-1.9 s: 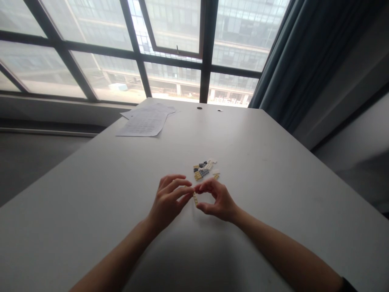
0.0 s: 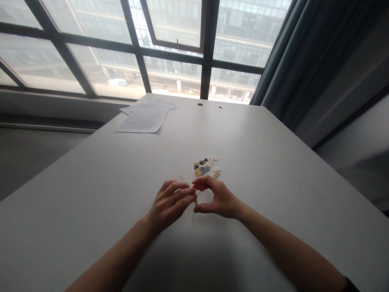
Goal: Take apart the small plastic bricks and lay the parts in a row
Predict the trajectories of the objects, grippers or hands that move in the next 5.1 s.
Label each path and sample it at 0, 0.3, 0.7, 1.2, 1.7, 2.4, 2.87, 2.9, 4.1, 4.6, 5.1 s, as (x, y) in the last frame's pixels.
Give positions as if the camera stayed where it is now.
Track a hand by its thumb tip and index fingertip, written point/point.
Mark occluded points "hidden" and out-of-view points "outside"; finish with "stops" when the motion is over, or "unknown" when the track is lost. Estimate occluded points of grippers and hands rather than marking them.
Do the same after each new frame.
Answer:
thin tan long plate: (196, 200) (194, 195) (190, 189) (188, 190) (191, 195) (188, 194) stops
wide tan long plate: (216, 174) (216, 174) (216, 174) (216, 174) (216, 174) (216, 174) (216, 174) (216, 174) (215, 181) (201, 187) (195, 197)
left hand: (191, 200)/(195, 200) (187, 195)/(193, 191) (183, 196)/(186, 181) (185, 196)/(189, 183) (184, 197)/(186, 185) (184, 199)/(186, 187) (184, 199)/(187, 187) (184, 199)/(187, 187) (184, 199)/(187, 184) (194, 193)/(196, 187) (193, 192)/(193, 193)
right hand: (193, 213)/(193, 185) (194, 206)/(190, 183) (190, 200)/(188, 179) (194, 193)/(188, 184) (196, 191)/(195, 194) (190, 200)/(189, 191) (191, 198)/(187, 189) (191, 198)/(187, 189) (218, 184)/(212, 175) (207, 187)/(203, 184) (197, 207)/(198, 190)

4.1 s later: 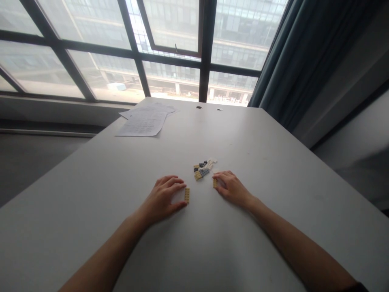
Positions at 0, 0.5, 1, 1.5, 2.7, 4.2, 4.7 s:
wide tan long plate: (215, 183) (202, 190) (196, 200) (197, 195) (207, 191) (192, 196) (192, 196)
left hand: (185, 203)/(187, 187) (194, 196)/(197, 190) (194, 195)/(194, 196) (186, 205)/(187, 185) (192, 201)/(192, 190) (174, 196)/(182, 188) (184, 199)/(177, 196)
right hand: (218, 186)/(213, 178) (207, 189)/(203, 187) (197, 210)/(198, 193) (201, 201)/(196, 189) (210, 197)/(206, 186) (202, 200)/(195, 189) (200, 201)/(194, 192)

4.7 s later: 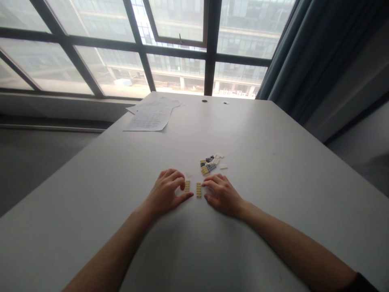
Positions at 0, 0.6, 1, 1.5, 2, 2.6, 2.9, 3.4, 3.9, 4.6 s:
tan brick: (205, 170) (205, 170) (205, 170) (205, 170) (205, 170) (205, 170) (204, 170) (205, 176) (201, 184) (194, 182)
left hand: (191, 193)/(184, 190) (192, 196)/(196, 183) (196, 196)/(196, 183) (195, 196)/(197, 180) (196, 196)/(197, 179) (196, 196)/(197, 180) (195, 193)/(195, 177) (195, 187)/(197, 177) (196, 187)/(198, 183) (193, 186)/(194, 178)
right hand: (206, 195)/(201, 187) (204, 197)/(198, 194) (204, 197)/(200, 195) (203, 197)/(199, 193) (204, 197)/(199, 192) (205, 196)/(200, 189) (207, 174)/(204, 164) (205, 181)/(204, 174) (204, 181)/(200, 185) (201, 191)/(203, 174)

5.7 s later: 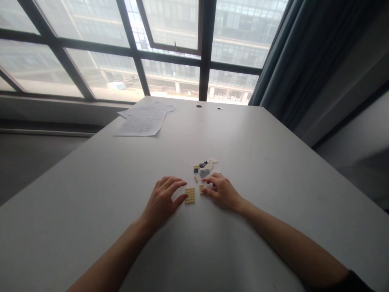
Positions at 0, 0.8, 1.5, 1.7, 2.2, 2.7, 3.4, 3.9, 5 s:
narrow gray brick: (204, 174) (204, 173) (205, 172) (203, 186) (201, 192) (206, 190) stops
right hand: (204, 189)/(202, 181) (197, 181)/(194, 176) (205, 180)/(201, 171) (205, 187)/(200, 182) (205, 194)/(200, 188) (208, 195)/(204, 187) (206, 196)/(204, 185) (211, 180)/(208, 173) (220, 172)/(217, 169)

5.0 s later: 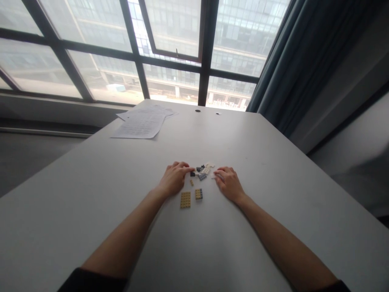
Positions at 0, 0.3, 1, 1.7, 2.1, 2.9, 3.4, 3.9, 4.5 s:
small tan plate: (193, 170) (175, 179) (169, 194) (170, 198) (170, 197) (172, 197) (174, 196) stops
tiny narrow tan plate: (191, 183) (191, 183) (191, 184) (179, 192) (175, 196) stops
left hand: (186, 173)/(196, 170) (175, 181)/(177, 181) (168, 197)/(172, 191) (170, 200)/(173, 195) (170, 200)/(171, 193) (172, 200)/(175, 191) stops
right hand: (216, 177)/(213, 174) (216, 178)/(214, 174) (193, 185)/(190, 183) (181, 195)/(177, 192) (177, 198)/(177, 196) (194, 188)/(191, 181) (215, 197)/(211, 191) (215, 196)/(211, 191) (200, 201)/(196, 188)

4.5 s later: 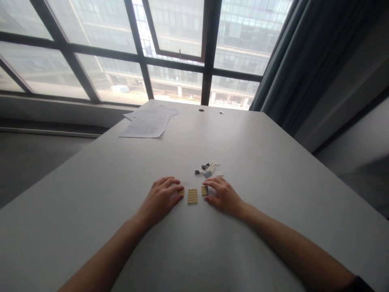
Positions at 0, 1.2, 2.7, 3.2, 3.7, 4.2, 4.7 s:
flat gray plate: (208, 174) (208, 175) (207, 181) (207, 187) (195, 179) (190, 176) (193, 176)
left hand: (182, 195)/(183, 189) (182, 195)/(184, 187) (202, 182)/(204, 178) (204, 191)/(205, 194) (195, 178)/(195, 177) (193, 177)/(193, 177) (198, 181)/(192, 174)
right hand: (207, 198)/(203, 185) (212, 177)/(209, 170) (208, 182)/(211, 180) (209, 185)/(210, 182) (209, 174)/(210, 170) (208, 171)/(210, 168) (207, 177)/(208, 177)

